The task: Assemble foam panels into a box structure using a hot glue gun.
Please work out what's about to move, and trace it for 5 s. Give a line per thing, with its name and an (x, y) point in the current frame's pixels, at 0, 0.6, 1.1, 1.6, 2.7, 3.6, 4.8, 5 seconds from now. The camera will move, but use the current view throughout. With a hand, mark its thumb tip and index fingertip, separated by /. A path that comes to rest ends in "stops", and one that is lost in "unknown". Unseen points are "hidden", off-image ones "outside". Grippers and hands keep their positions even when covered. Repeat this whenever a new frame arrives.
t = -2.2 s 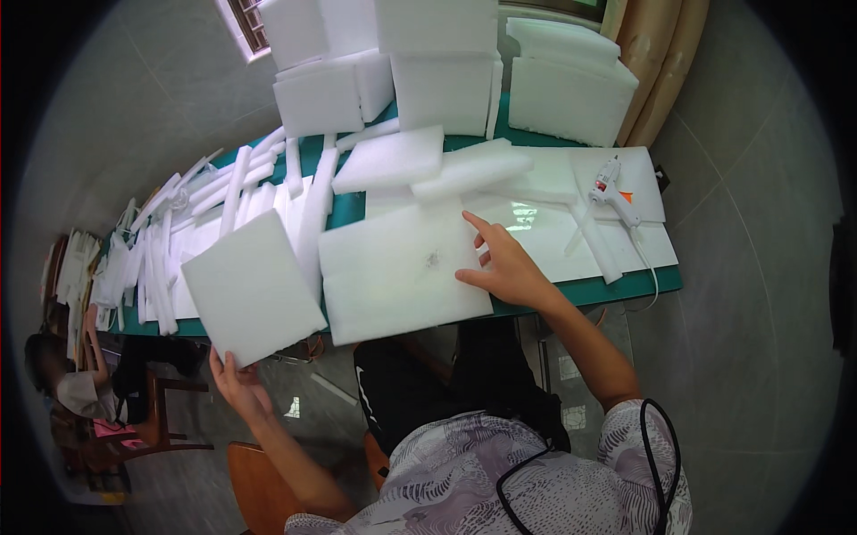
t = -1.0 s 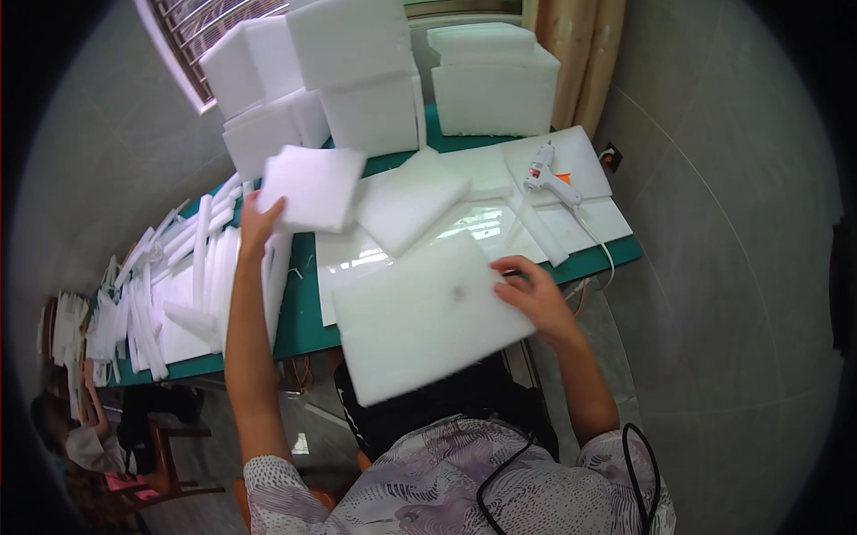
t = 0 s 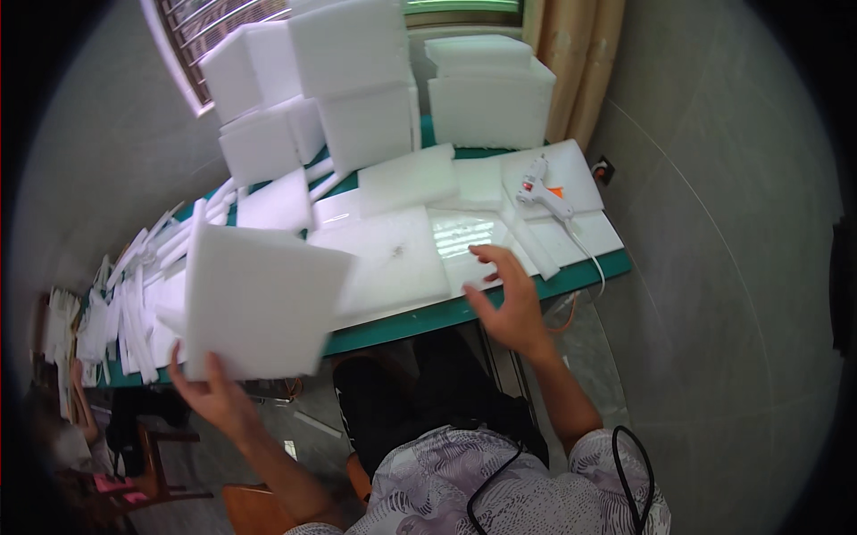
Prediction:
square white foam panel: (261, 301) (465, 338) (351, 364) (212, 396) (201, 391) (215, 383) (224, 382) (227, 382)
white hot glue gun: (541, 189) (541, 189) (541, 189) (547, 192) (399, 197) (356, 206) (360, 200) (353, 206)
left hand: (208, 349)/(182, 337) (297, 418)/(260, 391) (341, 416)/(326, 395) (238, 437)/(225, 426) (224, 425)/(212, 413) (235, 419)/(224, 409) (240, 420)/(228, 411) (242, 420)/(229, 411)
right hand: (467, 288)/(473, 251) (501, 352)/(501, 317) (474, 337)/(464, 288) (559, 207)/(557, 182) (393, 211)/(402, 212) (346, 221)/(364, 227) stops

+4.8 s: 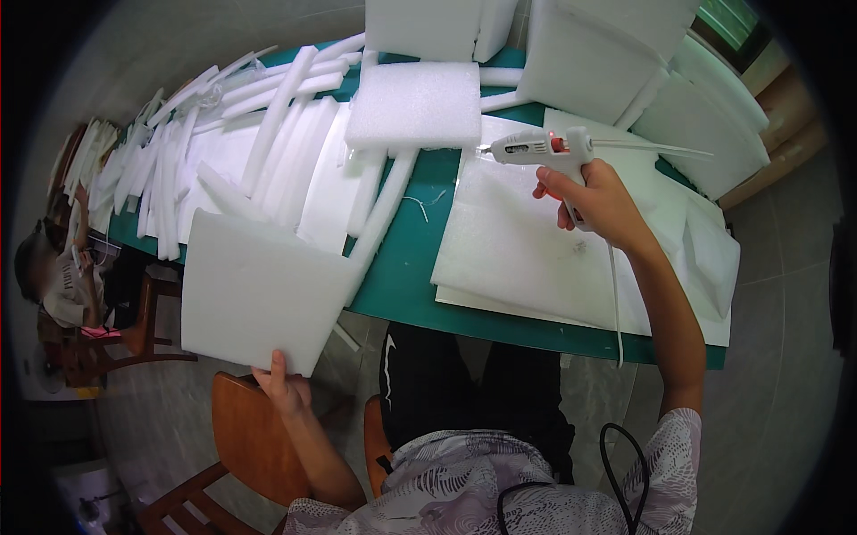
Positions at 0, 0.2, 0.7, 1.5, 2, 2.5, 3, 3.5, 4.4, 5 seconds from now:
square white foam panel: (262, 293) (266, 293) (268, 293) (270, 293) (269, 291) (329, 188) (414, 169) (423, 169) stops
white hot glue gun: (552, 151) (539, 154) (536, 155) (529, 229) (527, 235) (579, 215) (607, 203) stops
right hand: (541, 173)/(541, 177) (533, 176)/(533, 178) (529, 176)/(534, 185) (527, 256)/(526, 253) (524, 262)/(524, 253) (575, 236)/(555, 235) (588, 216)/(560, 215) (581, 222)/(552, 215) (584, 219)/(555, 223) (585, 220)/(556, 223)

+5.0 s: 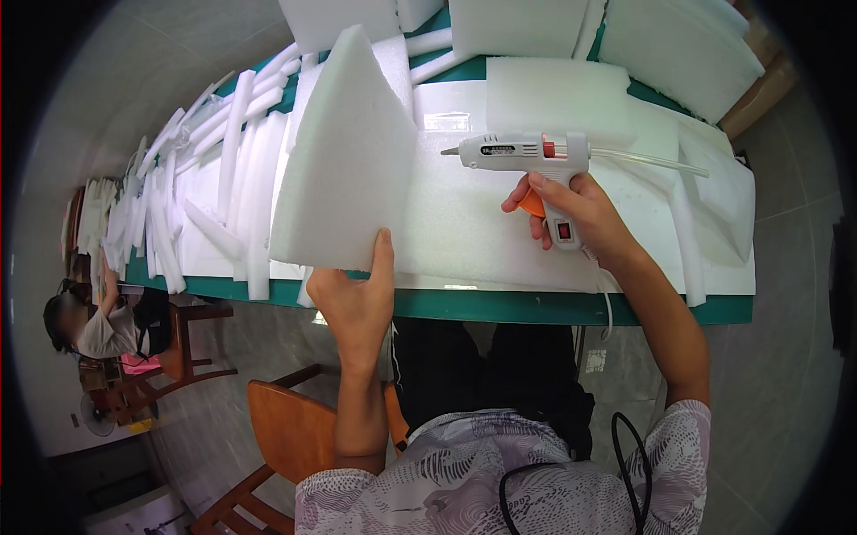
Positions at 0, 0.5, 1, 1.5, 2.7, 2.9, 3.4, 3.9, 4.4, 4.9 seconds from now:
square white foam panel: (347, 162) (344, 163) (344, 164) (343, 164) (343, 164) (344, 165) (345, 163) (354, 160) (378, 155) (459, 212)
white hot glue gun: (534, 154) (535, 153) (535, 153) (536, 153) (537, 153) (538, 154) (539, 154) (539, 154) (543, 151) (560, 146)
left hand: (382, 233)/(370, 231) (381, 233)/(369, 231) (382, 233)/(368, 232) (381, 234)/(369, 232) (383, 234)/(370, 232) (384, 233)/(371, 231) (385, 234)/(372, 232) (395, 234)/(372, 229) (420, 251)/(367, 227) (293, 234)/(268, 214)
right hand: (531, 173)/(511, 182) (531, 174)/(513, 181) (531, 173)/(512, 178) (532, 173)/(513, 175) (533, 173)/(514, 175) (536, 172)/(515, 173) (538, 174)/(516, 174) (541, 172)/(520, 183) (546, 170)/(522, 178) (571, 162)/(548, 188)

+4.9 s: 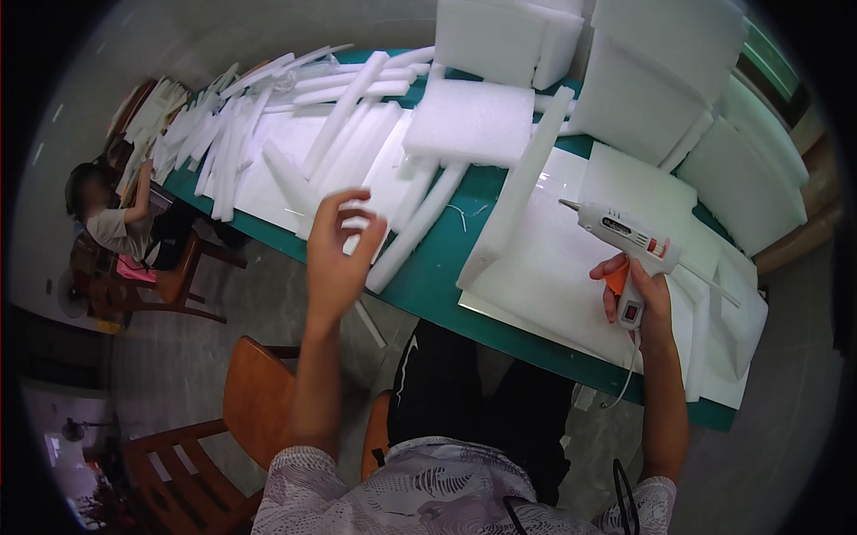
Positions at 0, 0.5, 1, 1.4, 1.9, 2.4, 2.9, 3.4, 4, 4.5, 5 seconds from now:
square white foam panel: (516, 194) (516, 194) (516, 194) (516, 194) (516, 194) (516, 194) (516, 194) (517, 217) (459, 172) (461, 179) (462, 179)
rectangular white foam panel: (469, 122) (453, 122) (295, 82) (292, 150) (236, 127) (79, 219) (354, 368) (453, 368) stops
white hot glue gun: (629, 238) (636, 232) (690, 241) (649, 259) (647, 280) (646, 278) (673, 275) (657, 188) (635, 218) (621, 227) (618, 263)
left hand: (386, 219)/(366, 192) (399, 127)/(380, 122) (253, 179)/(254, 165) (250, 253)/(242, 235) (233, 233)/(233, 216) (132, 252)/(137, 224) (298, 287)/(319, 284) (464, 299)/(446, 261) (451, 240)/(440, 242) (451, 252)/(430, 272) (453, 256)/(437, 276)
right hand: (634, 254)/(608, 268) (642, 244)/(610, 254) (664, 268)/(654, 257) (606, 294)/(621, 276) (616, 299)/(624, 287) (612, 303)/(621, 289) (633, 292)/(647, 280) (606, 225)/(618, 201) (600, 234)/(605, 223) (589, 248)/(588, 236) (588, 305)/(593, 281)

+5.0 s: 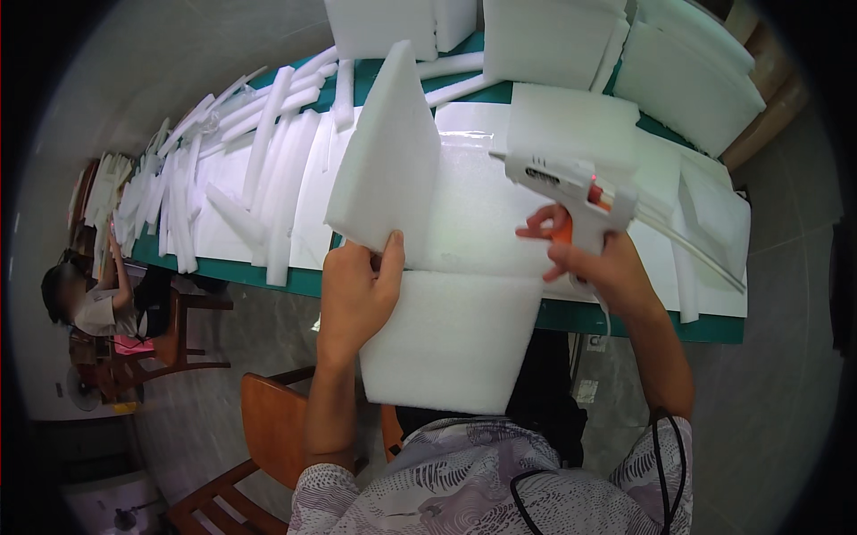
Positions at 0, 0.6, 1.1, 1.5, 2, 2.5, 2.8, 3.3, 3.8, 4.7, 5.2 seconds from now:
square white foam panel: (388, 158) (382, 157) (377, 157) (376, 162) (381, 153) (375, 153) (383, 229) stops
rectangular white foam panel: (449, 340) (451, 329) (557, 285) (540, 220) (538, 199) (523, 197) (520, 199) (509, 194) (514, 176) (481, 184) (473, 191)
white hot glue gun: (569, 194) (560, 244) (715, 241) (735, 182) (728, 178) (728, 170) (719, 167) (737, 165) (766, 312) (484, 286) (497, 282)
left hand: (397, 236)/(389, 261) (389, 225)/(383, 227) (412, 238)/(380, 222) (398, 233)/(371, 210) (381, 225)/(370, 206) (389, 225)/(376, 214) (392, 231)/(354, 185) (399, 193)/(383, 108) (397, 168)/(391, 115) (396, 169)/(396, 106) (402, 166)/(396, 104)
right hand: (549, 246)/(549, 220) (529, 309)/(545, 276) (660, 285)/(682, 250) (676, 233)/(701, 197) (661, 215)/(691, 187) (657, 212)/(687, 179) (647, 211)/(679, 177) (656, 212)/(691, 175) (732, 356)/(723, 317) (471, 316)/(491, 313) (480, 312)/(497, 295)

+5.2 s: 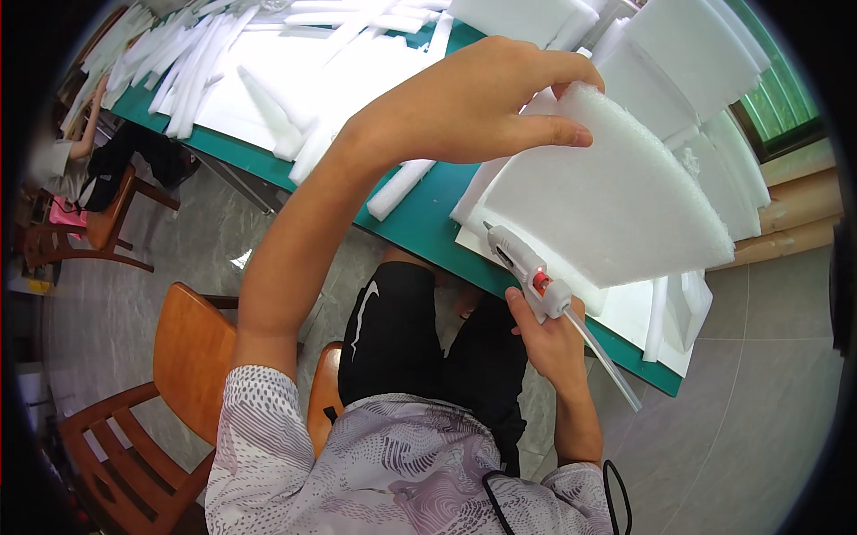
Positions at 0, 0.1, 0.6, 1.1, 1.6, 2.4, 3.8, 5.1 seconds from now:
rectangular white foam panel: (603, 191) (604, 191) (611, 194) (614, 195) (616, 195) (621, 213) (608, 224) (587, 221)
white hot glue gun: (530, 272) (532, 271) (559, 298) (559, 302) (583, 331) (593, 345) (702, 296) (683, 273)
left hand: (585, 144)/(592, 98) (586, 145)/(592, 99) (583, 146)/(586, 103) (583, 147)/(585, 104) (576, 137)/(580, 100) (573, 153)/(585, 112) (565, 158)/(583, 124) (542, 151)/(553, 131)
right hand: (510, 292)/(521, 284) (512, 294)/(523, 285) (537, 318)/(543, 318) (537, 321)/(545, 322) (561, 342)/(562, 341) (573, 354)/(575, 347) (648, 297)/(670, 289) (629, 277)/(646, 279)

